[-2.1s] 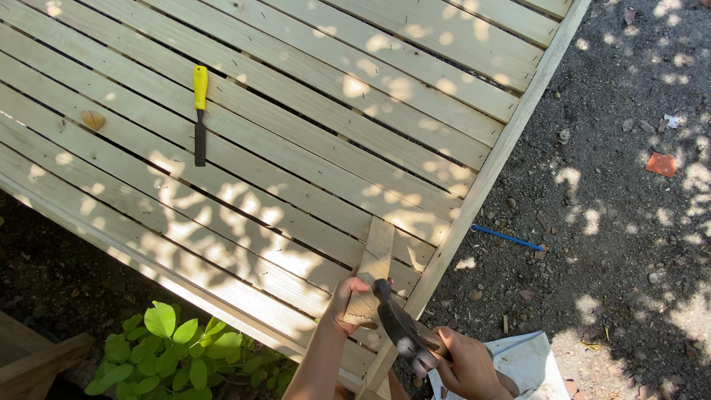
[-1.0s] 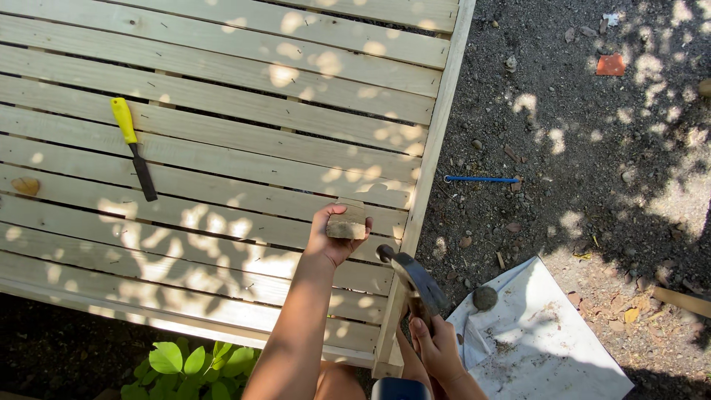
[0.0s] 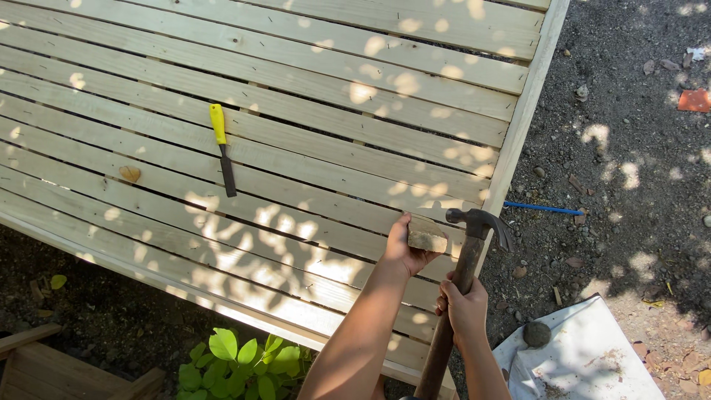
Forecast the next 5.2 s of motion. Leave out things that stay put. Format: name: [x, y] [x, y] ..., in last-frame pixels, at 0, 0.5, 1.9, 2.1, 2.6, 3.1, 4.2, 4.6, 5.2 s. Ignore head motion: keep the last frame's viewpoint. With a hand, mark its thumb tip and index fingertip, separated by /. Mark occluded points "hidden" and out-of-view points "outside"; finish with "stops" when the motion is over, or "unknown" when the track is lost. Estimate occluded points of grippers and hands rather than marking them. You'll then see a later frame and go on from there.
short wooden block: [427, 234] [421, 235] [409, 242] [410, 244] [411, 244] [414, 248] [416, 247] [419, 247] [422, 246]
claw hammer with brown handle: [459, 287] [474, 293] [472, 293] [465, 287] [461, 284] [461, 274] [452, 278] [461, 280] [456, 267]
left hand: [406, 210]/[433, 217] [402, 213]/[429, 221] [394, 225]/[417, 229] [395, 227]/[418, 230] [395, 228]/[419, 234] [397, 231]/[423, 238] [398, 230]/[426, 236] [400, 230]/[427, 236] [404, 226]/[430, 231]
right hand: [444, 283]/[448, 278] [462, 284]/[467, 279] [472, 274]/[467, 282] [466, 269]/[459, 276] [461, 267]/[454, 278] [457, 263]/[456, 273] [451, 262]/[449, 272] [450, 269]/[449, 277] [457, 248]/[454, 258]

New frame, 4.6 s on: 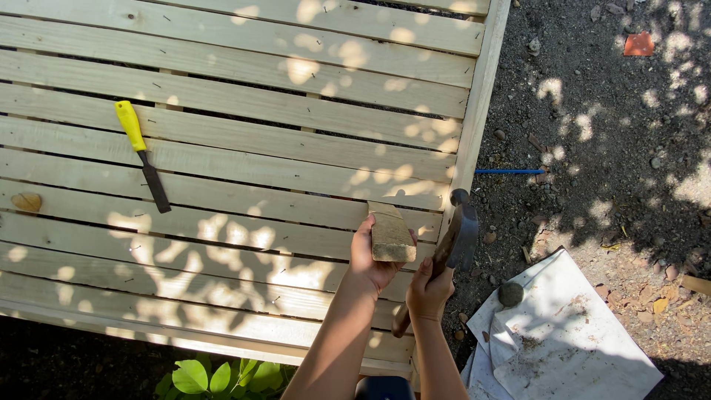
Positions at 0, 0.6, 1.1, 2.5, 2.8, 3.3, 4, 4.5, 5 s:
short wooden block: [391, 232] [395, 231] [395, 230] [376, 201] [350, 205] [371, 211] [382, 210] [383, 219] [378, 224]
claw hammer with brown handle: [438, 259] [431, 246] [423, 253] [477, 236] [470, 239] [474, 245] [473, 277] [462, 254] [430, 250]
left hand: [369, 217]/[398, 219] [373, 213]/[400, 214] [374, 215]/[402, 217] [357, 186]/[376, 185] [337, 190]/[370, 195] [358, 198]/[388, 202] [371, 194]/[392, 195] [369, 206]/[390, 207] [366, 213]/[383, 209]
right hand: [426, 250]/[426, 257] [429, 227]/[428, 236] [431, 221]/[419, 228] [469, 223]/[464, 239] [462, 228]/[455, 243] [467, 233]/[458, 248] [462, 284]/[460, 277] [460, 233]/[452, 249] [425, 218]/[422, 233]

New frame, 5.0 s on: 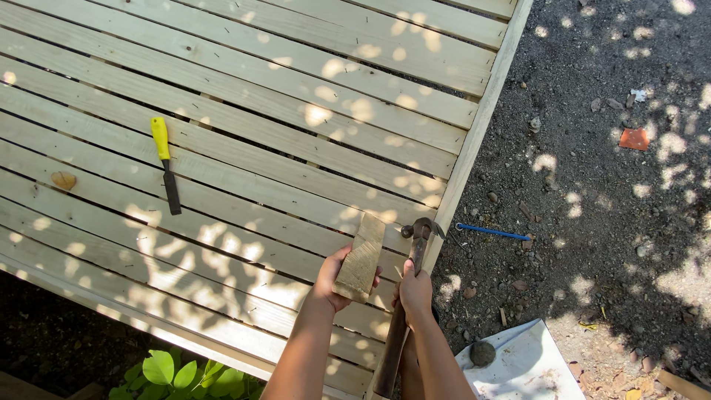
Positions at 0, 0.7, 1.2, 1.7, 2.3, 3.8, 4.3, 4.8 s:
short wooden block: [361, 258] [377, 242] [376, 234] [371, 240] [366, 246] [369, 235] [364, 233] [370, 225]
claw hammer with brown handle: [407, 292] [418, 287] [421, 285] [422, 307] [407, 314] [413, 272] [428, 245] [448, 253]
left hand: [351, 246]/[368, 245] [361, 228]/[383, 229] [368, 209]/[386, 220] [366, 227]/[380, 231] [362, 235]/[380, 240] [362, 214]/[376, 222] [356, 213]/[374, 224] [357, 204]/[385, 214]
right hand: [407, 261]/[403, 275] [415, 250]/[410, 272] [413, 247]/[413, 269] [412, 292]/[416, 304] [401, 300]/[401, 310] [410, 242]/[408, 259] [429, 206]/[425, 220] [434, 214]/[435, 228]

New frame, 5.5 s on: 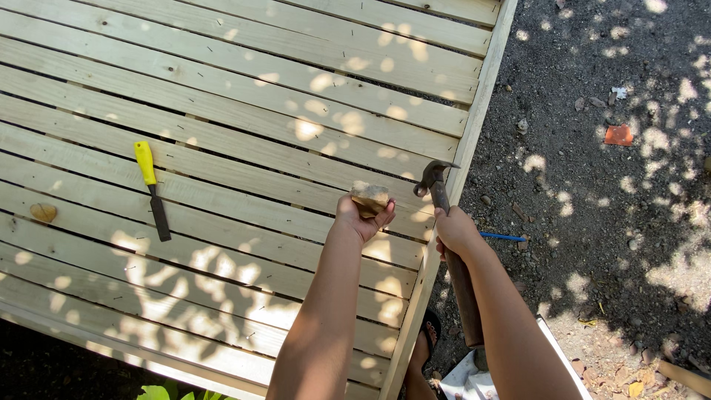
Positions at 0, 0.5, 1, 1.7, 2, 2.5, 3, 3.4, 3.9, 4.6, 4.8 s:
short wooden block: [370, 200] [379, 211] [375, 210] [374, 216] [373, 214] [372, 214] [368, 218] [364, 243] [367, 209] [392, 216] [413, 212]
claw hammer with brown handle: [453, 250] [447, 278] [437, 281] [393, 311] [388, 314] stops
left hand: [361, 191]/[383, 193] [386, 223]/[364, 209] [378, 224]/[367, 205] [380, 227]/[367, 210] [377, 227]/[369, 208] [378, 227]/[370, 207] [373, 230]/[363, 213] [356, 248]/[359, 230] [372, 219]/[366, 198] [389, 228]/[374, 209] [399, 216]/[391, 206]
right hand: [437, 212]/[440, 228] [429, 238]/[433, 253] [424, 243]/[428, 257] [384, 298]/[391, 308] [380, 299]/[387, 309] [379, 301]/[384, 312] stops

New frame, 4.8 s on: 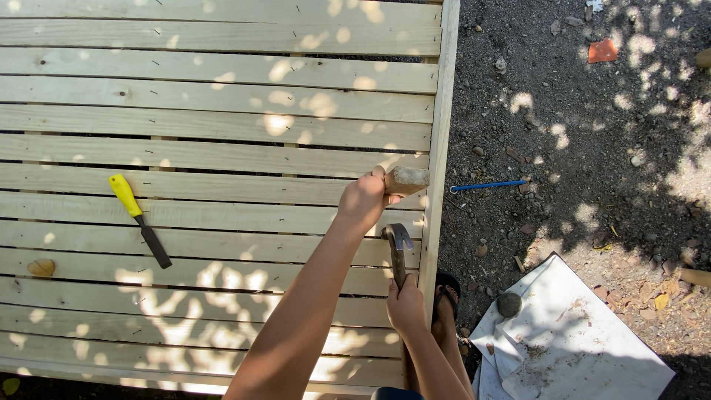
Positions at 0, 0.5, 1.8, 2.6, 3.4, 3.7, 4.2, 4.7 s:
short wooden block: [405, 181] [370, 172] [379, 166] [388, 167] [391, 166] [390, 166] [383, 169] [379, 167]
claw hammer with brown handle: [400, 289] [401, 288] [415, 280] [432, 272] [425, 267] [419, 269] [418, 276] [414, 279]
left hand: [393, 189]/[383, 181] [378, 180]/[366, 162] [385, 171]/[366, 159] [386, 176]/[372, 163] [388, 178]/[374, 164] [387, 177]/[375, 162] [380, 178]/[369, 165] [378, 177]/[366, 162]
right hand: [393, 279]/[400, 287] [393, 279]/[401, 287] [403, 273]/[411, 283] [420, 261]/[423, 273] [412, 253]/[420, 265] [405, 255]/[416, 261] [402, 255]/[411, 263] [400, 258]/[410, 267]

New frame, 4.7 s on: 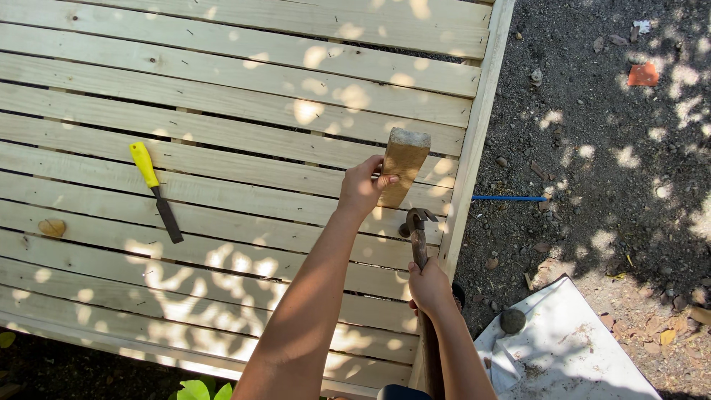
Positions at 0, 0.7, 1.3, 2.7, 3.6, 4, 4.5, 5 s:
claw hammer with brown handle: [423, 284] [448, 286] [439, 258] [434, 272] [416, 279] [434, 282] [455, 305] [457, 291]
right hand: [411, 262]/[420, 272] [439, 269]/[442, 278] [431, 253]/[439, 259] [428, 258]/[433, 271] [415, 257]/[414, 270] [428, 265]/[428, 279] [450, 295]/[445, 302] [453, 276]/[450, 285]

